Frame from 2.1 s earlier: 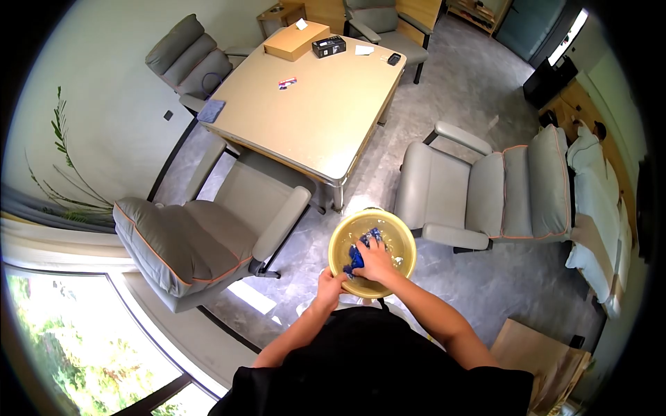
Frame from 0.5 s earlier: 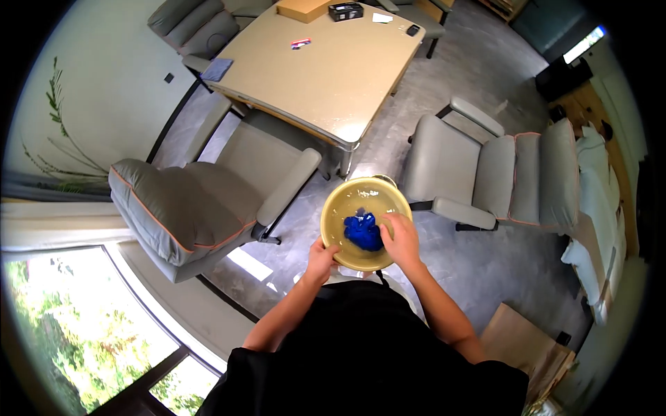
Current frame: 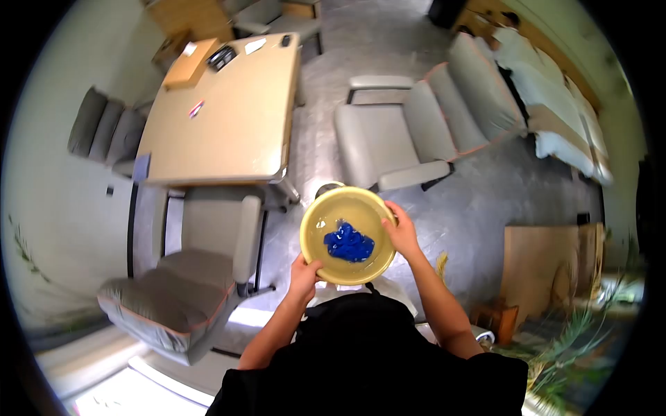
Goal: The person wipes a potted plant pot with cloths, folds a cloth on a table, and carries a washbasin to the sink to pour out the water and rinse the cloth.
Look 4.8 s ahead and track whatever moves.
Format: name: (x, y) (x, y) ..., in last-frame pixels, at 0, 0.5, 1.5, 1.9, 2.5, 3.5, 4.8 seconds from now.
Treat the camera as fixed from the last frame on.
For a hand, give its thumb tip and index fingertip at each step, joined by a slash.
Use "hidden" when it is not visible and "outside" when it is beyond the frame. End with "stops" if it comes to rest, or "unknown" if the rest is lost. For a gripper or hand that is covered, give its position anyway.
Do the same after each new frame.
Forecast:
yellow plastic washbasin: (349, 235) (457, 228) (551, 155) (550, 123) (530, 74) outside outside
blue cloth: (349, 243) (456, 234) (550, 158) (550, 125) (530, 76) outside outside
left hand: (321, 263)/(322, 251) (430, 240)/(430, 227) (542, 152)/(539, 149) (543, 122)/(540, 118) (525, 76)/(520, 73) outside outside
right hand: (384, 222)/(387, 204) (485, 229)/(488, 213) (565, 167)/(565, 159) (561, 131)/(560, 124) (539, 76)/(536, 70) outside outside

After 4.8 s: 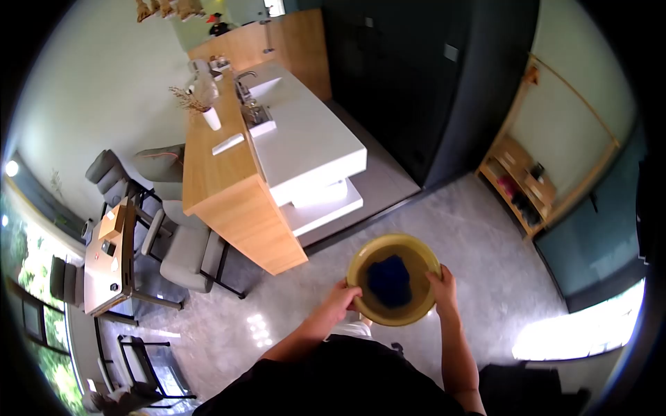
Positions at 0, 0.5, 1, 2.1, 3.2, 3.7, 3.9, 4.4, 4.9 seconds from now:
yellow plastic washbasin: (393, 279) (404, 162) (390, 103) (328, 56) (286, 71) (282, 76) (281, 76) (276, 81) (276, 83)
blue cloth: (389, 281) (402, 164) (390, 105) (328, 56) (282, 69) (282, 78) (277, 77) (275, 72) (276, 83)
left hand: (361, 292)/(362, 282) (385, 172)/(382, 168) (383, 114)/(379, 113) (327, 61)/(323, 63) (292, 71)/(289, 75) (291, 75)/(289, 78) (289, 76)/(287, 79) (286, 79)/(284, 84) (285, 81)/(283, 86)
right hand: (430, 274)/(430, 266) (427, 153)/(426, 152) (400, 92)/(398, 93) (332, 49)/(332, 52) (293, 68)/(279, 69) (281, 79)/(276, 82) (277, 77)/(273, 81) (266, 71)/(272, 77) (276, 83)/(272, 86)

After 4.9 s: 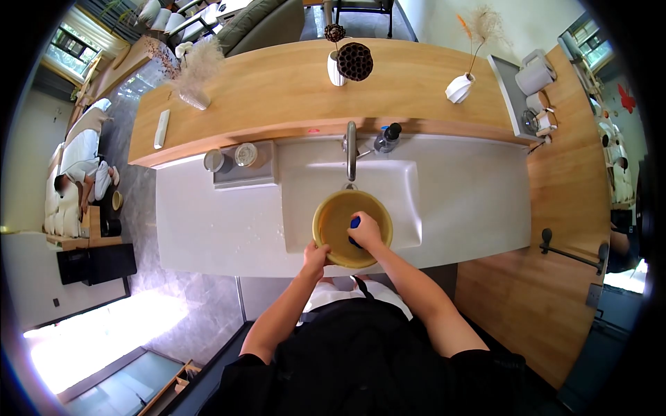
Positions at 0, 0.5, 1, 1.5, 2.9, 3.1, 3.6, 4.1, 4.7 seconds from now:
yellow plastic washbasin: (352, 229) (342, 224) (336, 220) (323, 210) (337, 211) (339, 208) (360, 209) (351, 199) (334, 203)
blue cloth: (356, 228) (344, 235) (337, 234) (340, 235) (371, 175) (374, 178) (399, 216) (398, 225) (407, 222)
left hand: (330, 247)/(329, 239) (324, 242)/(321, 233) (319, 237)/(319, 230) (313, 239)/(306, 212) (316, 229)/(314, 224) (317, 225)/(315, 219) (334, 217)/(334, 210) (325, 212)/(322, 200) (315, 223)/(311, 214)
right hand: (349, 228)/(355, 216) (341, 245)/(345, 231) (331, 243)/(335, 230) (338, 228)/(338, 220) (366, 173)/(370, 151) (367, 178)/(371, 156) (401, 204)/(408, 199) (400, 212)/(404, 210) (410, 210)/(414, 208)

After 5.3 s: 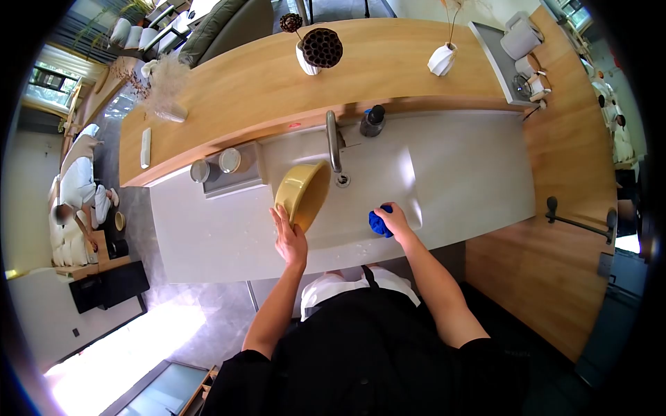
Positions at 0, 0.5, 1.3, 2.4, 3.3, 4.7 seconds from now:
yellow plastic washbasin: (303, 197) (274, 190) (273, 214) (279, 233) (292, 231) (358, 188)
blue cloth: (380, 220) (365, 216) (385, 233) (378, 233) (391, 227) (389, 221)
left hand: (294, 228)/(279, 206) (271, 229)/(259, 209) (260, 242)/(254, 234) (268, 261)/(262, 253) (284, 259)/(277, 251) (339, 205)/(332, 201)
right hand: (375, 210)/(382, 207) (358, 209)/(366, 201) (381, 222)/(391, 216) (375, 223)/(383, 217) (386, 217)/(393, 210) (388, 208)/(393, 204)

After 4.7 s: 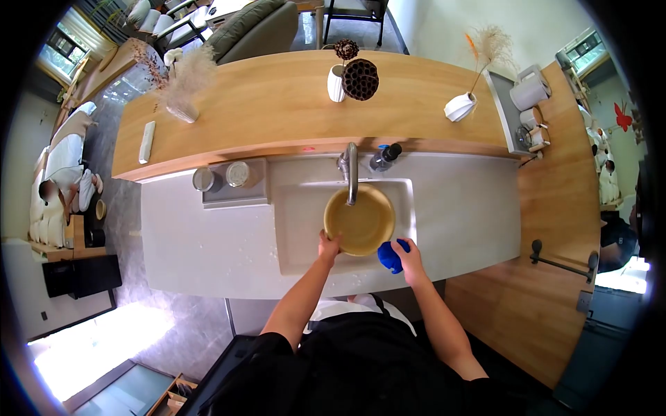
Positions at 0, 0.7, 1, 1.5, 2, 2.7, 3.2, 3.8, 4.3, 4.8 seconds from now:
blue cloth: (391, 256) (343, 212) (349, 218) (350, 211) (339, 205) (344, 212) (349, 214) hidden hidden (347, 211)
left hand: (341, 234)/(333, 229) (336, 193)/(346, 197) (343, 209)/(353, 207) (341, 197)/(351, 195) (336, 194)/(347, 195) (339, 199)/(341, 195) (349, 197)/(340, 193) (341, 197)/(334, 185) (339, 198)/(345, 197) (337, 203)/(343, 200)
right hand: (393, 243)/(396, 240) (339, 215)/(341, 203) (347, 199)/(344, 199) (346, 204)/(346, 194) (334, 205)/(341, 193) (344, 195)/(336, 199) (352, 199)/(341, 199) (349, 192)/(338, 194) (342, 196)/(336, 202) (350, 202)/(353, 195)

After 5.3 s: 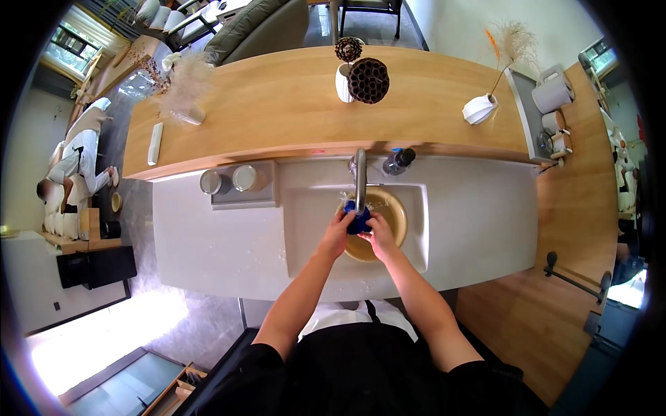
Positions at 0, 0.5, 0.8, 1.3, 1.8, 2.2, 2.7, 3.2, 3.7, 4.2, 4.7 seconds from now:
blue cloth: (357, 218) (353, 219) (355, 217) (347, 228) (360, 229) (368, 219) (364, 223) (361, 222) (353, 216) (353, 224) (352, 232)
left hand: (352, 212)/(354, 207) (328, 205)/(328, 203) (312, 206)/(314, 200) (321, 211)/(313, 203) (323, 217)/(318, 211) (323, 210)/(318, 208) (343, 205)/(347, 205) (350, 204)/(355, 202) (359, 209)/(353, 205) (352, 207)/(362, 208) (343, 214)/(355, 213)
right hand: (367, 221)/(365, 214) (384, 215)/(380, 216) (398, 214)/(391, 213) (382, 229)/(380, 225) (402, 221)/(404, 210) (407, 209)/(408, 203) (381, 209)/(377, 206) (374, 223)/(362, 223) (363, 208)/(353, 210) (362, 203)/(354, 209) (349, 226)/(349, 220)

